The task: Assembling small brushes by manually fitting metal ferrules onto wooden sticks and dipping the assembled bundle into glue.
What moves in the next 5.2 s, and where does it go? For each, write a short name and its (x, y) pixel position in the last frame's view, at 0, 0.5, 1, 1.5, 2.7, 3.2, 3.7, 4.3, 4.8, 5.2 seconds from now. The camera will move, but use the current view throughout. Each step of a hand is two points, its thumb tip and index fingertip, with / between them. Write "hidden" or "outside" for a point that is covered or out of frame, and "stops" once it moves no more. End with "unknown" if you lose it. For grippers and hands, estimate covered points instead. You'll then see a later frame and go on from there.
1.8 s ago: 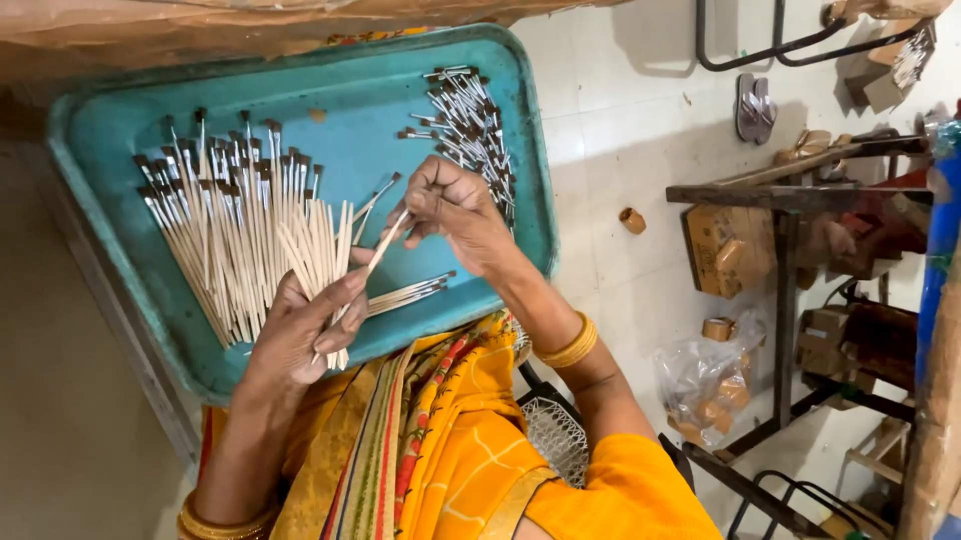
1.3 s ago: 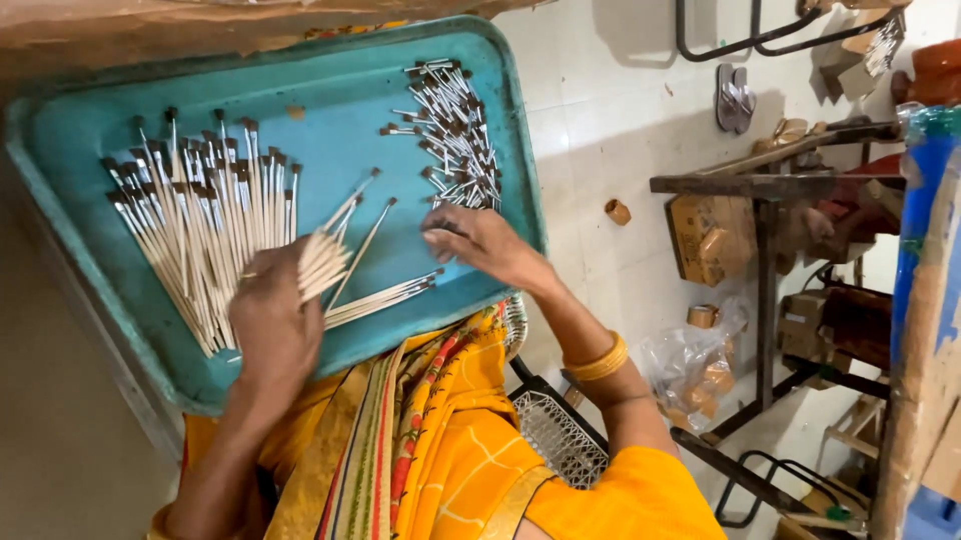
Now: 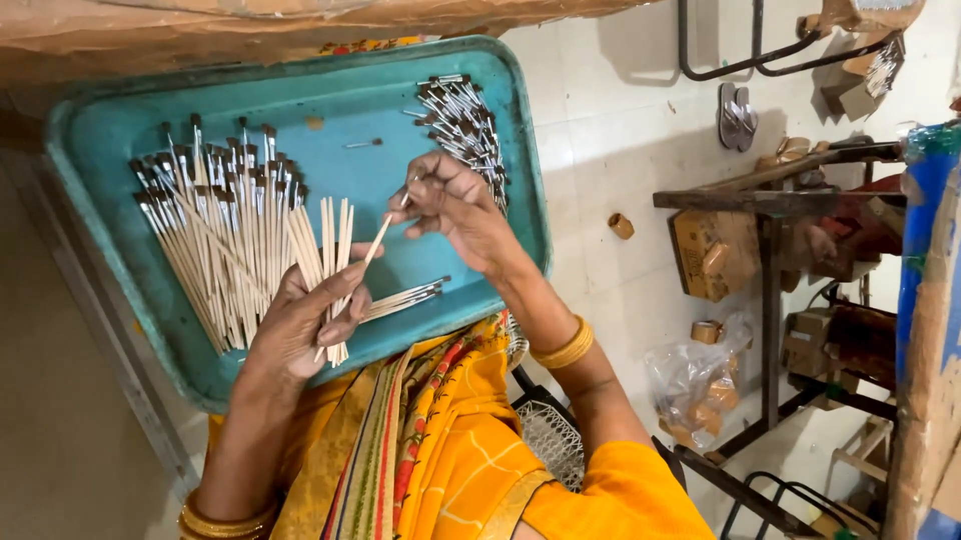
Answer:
small bunch of wooden sticks: (324, 270) (338, 267) (282, 285) (315, 273) (293, 279) (302, 281) (322, 281) (291, 277) (308, 279) (321, 280)
metal ferrule with bristles: (363, 144) (363, 144) (358, 133) (390, 214) hidden hidden hidden hidden hidden hidden
left hand: (354, 271)/(372, 251) (336, 281)/(329, 255) (308, 286)/(313, 267) (344, 274)/(361, 251) (329, 281)/(335, 264) (343, 288)/(352, 266) (328, 294)/(336, 255) (302, 289)/(308, 280) (336, 274)/(354, 257) (357, 284)/(378, 270)
right hand: (420, 184)/(411, 180) (373, 200)/(369, 191) (356, 147)/(361, 131) (410, 188)/(409, 196) (397, 155)/(401, 152) (401, 199)/(396, 207) (413, 169)/(411, 162) (427, 118)/(435, 112) (406, 179)/(405, 175) (417, 193)/(416, 200)

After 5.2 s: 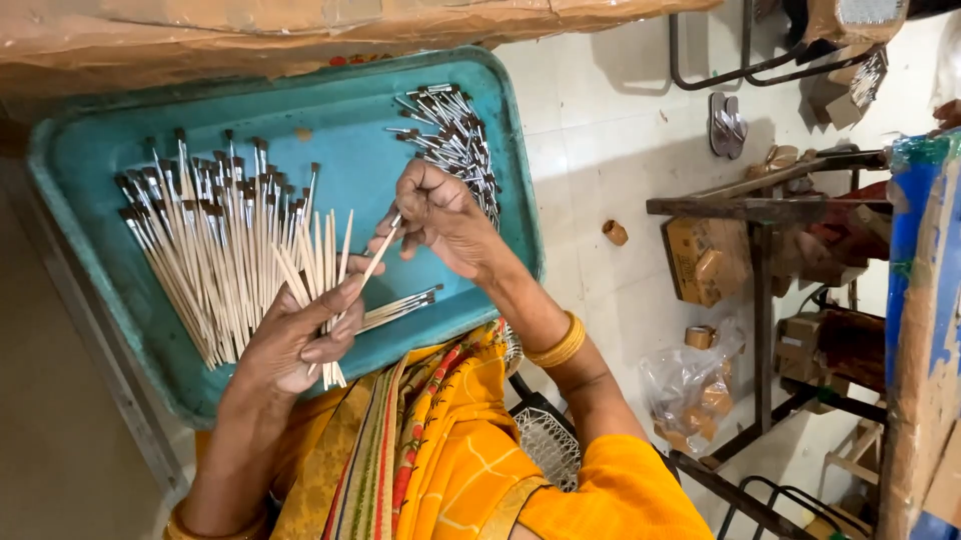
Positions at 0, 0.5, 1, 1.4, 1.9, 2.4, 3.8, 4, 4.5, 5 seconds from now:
small bunch of wooden sticks: (315, 282) (338, 282) (308, 280) (280, 282) (301, 281) (336, 273) (306, 279) (288, 294) (225, 283) (295, 274)
left hand: (351, 285)/(371, 271) (352, 292)/(357, 267) (359, 286)/(364, 266) (303, 296)/(302, 268) (329, 285)/(340, 263) (340, 290)/(342, 274) (333, 292)/(341, 272) (332, 292)/(341, 270) (269, 293)/(288, 274) (305, 305)/(311, 287)
right hand: (409, 195)/(408, 202) (391, 214)/(399, 220) (391, 219)/(402, 216) (399, 147)/(387, 126) (388, 190)/(386, 191) (373, 210)/(373, 213) (357, 226)/(362, 233) (361, 217)/(365, 221) (367, 223)/(372, 221) (432, 133)/(426, 126)

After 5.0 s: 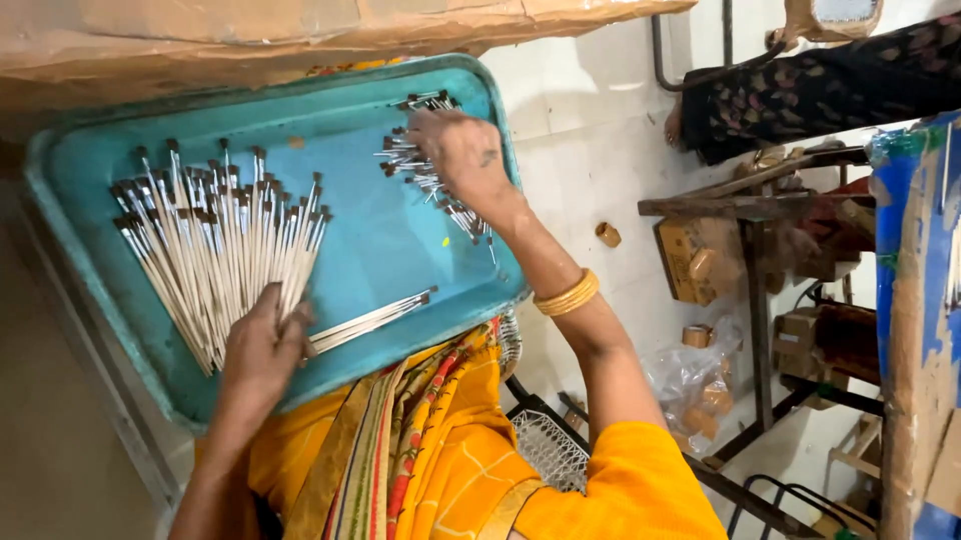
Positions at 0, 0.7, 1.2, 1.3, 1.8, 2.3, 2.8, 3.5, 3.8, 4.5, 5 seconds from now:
small bunch of wooden sticks: (291, 282) (304, 294) (331, 286) (295, 294) (267, 317) (272, 306) (303, 291) (250, 306) (270, 293) (314, 294) (326, 285)
left hand: (303, 313)/(308, 294) (329, 286)/(351, 268) (330, 300)/(329, 277) (307, 304)/(305, 279) (293, 315)/(292, 295) (304, 306)/(307, 276) (343, 294)/(352, 279) (271, 320)/(277, 315) (285, 304)/(295, 299) (340, 295)/(357, 277) (339, 298)/(344, 279)
right hand: (423, 140)/(417, 134) (388, 213)/(383, 217) (362, 229)/(361, 235) (365, 206)/(359, 201) (394, 150)/(389, 144) (384, 157)/(385, 147) (372, 224)/(376, 228) (406, 140)/(396, 124) (427, 134)/(415, 120) (400, 205)/(399, 215) (376, 220)/(377, 230)

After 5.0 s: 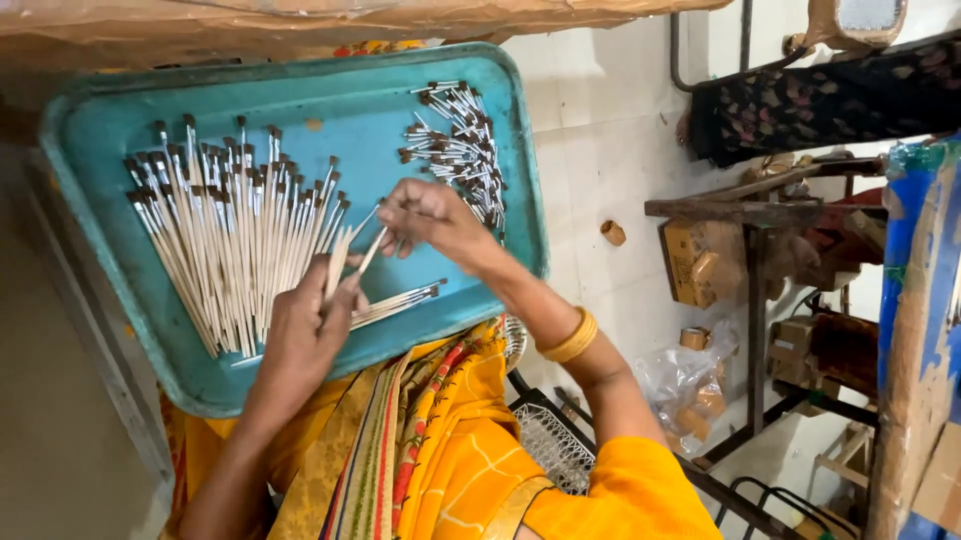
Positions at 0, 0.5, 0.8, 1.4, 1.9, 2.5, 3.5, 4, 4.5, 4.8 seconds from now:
small bunch of wooden sticks: (336, 266) (297, 279) (319, 274) (335, 260) (307, 256) (327, 284) (281, 285) (346, 278) (331, 289) (320, 283)
small wooden brush: hidden hidden hidden hidden hidden (365, 252) (391, 271) stops
left hand: (349, 280)/(354, 260) (314, 285)/(323, 261) (346, 277)/(358, 257) (338, 281)/(343, 266) (315, 278)/(320, 263) (347, 276)/(371, 258) (301, 292)/(304, 273) (355, 277)/(374, 265) (360, 276)/(370, 260) (369, 278)/(380, 255)
right hand: (391, 202)/(391, 213) (418, 128)/(419, 121) (406, 192)/(405, 197) (389, 197)/(388, 196) (450, 119)/(434, 95) (409, 185)/(407, 190) (444, 126)/(435, 105) (414, 196)/(418, 199) (400, 203)/(400, 202) (395, 207)/(405, 209)

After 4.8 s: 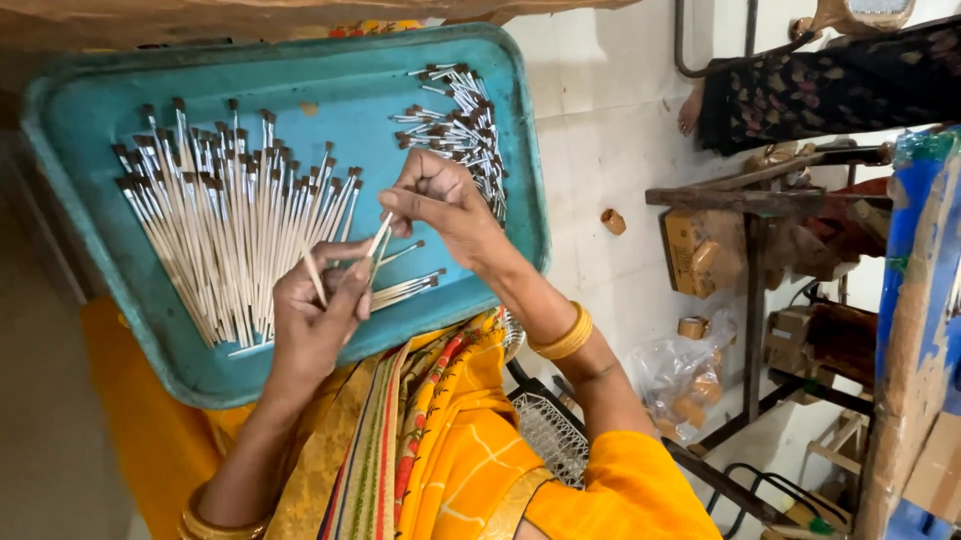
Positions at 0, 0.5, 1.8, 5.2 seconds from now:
small bunch of wooden sticks: (315, 278) (285, 283) hidden hidden
left hand: (365, 272)/(376, 249) (296, 284)/(304, 267) (342, 256)/(329, 229) (157, 271)/(95, 208)
right hand: (390, 200)/(401, 203) (440, 110)/(427, 86) (345, 148)/(332, 127) outside

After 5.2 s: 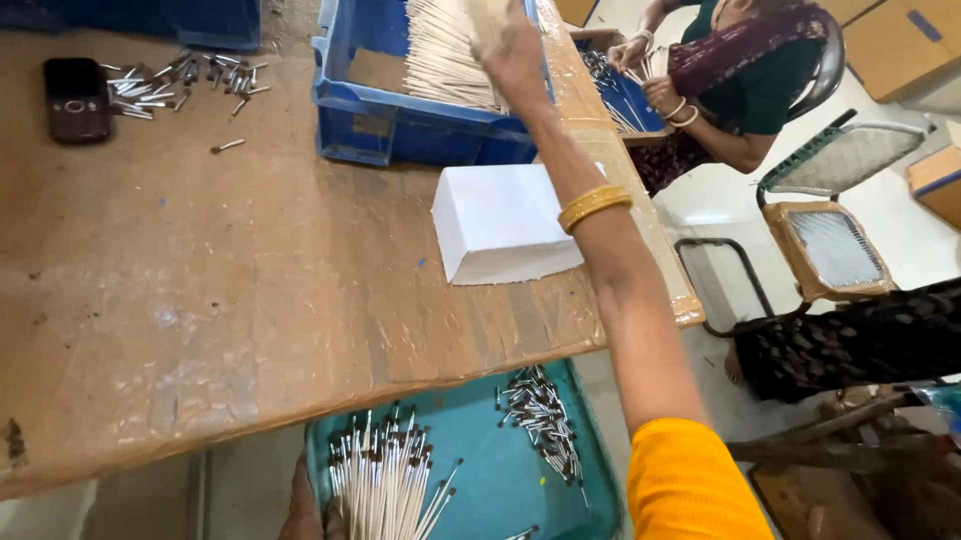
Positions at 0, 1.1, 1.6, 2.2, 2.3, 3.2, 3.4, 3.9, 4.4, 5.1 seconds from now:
thick bundle of wooden sticks: (490, 23) (427, 328) (446, 324) (406, 315) (375, 325) (604, 303) (606, 301) (618, 298) (655, 280) (595, 230)
white cardboard box: (508, 222) (508, 222) (508, 222) (508, 222) (508, 222) (525, 215) (525, 220) (542, 220) (455, 204) (382, 216)
left hand: (327, 537)/(303, 488) (488, 355)/(435, 288) (507, 366)/(502, 305) (445, 320)/(410, 284) (418, 314)/(377, 284) (514, 295)/(477, 187) (505, 294)/(482, 179) (522, 284)/(479, 206) (442, 226)/(415, 195) (365, 251)/(385, 206)
right hand: (472, 38)/(499, 9) (391, 380)/(371, 340) (414, 370)/(393, 328) (396, 374)/(387, 313) (414, 394)/(407, 310) (583, 272)/(601, 278) (581, 278)/(598, 284) (607, 274)/(622, 280) (674, 248)/(674, 248) (585, 209)/(601, 212)

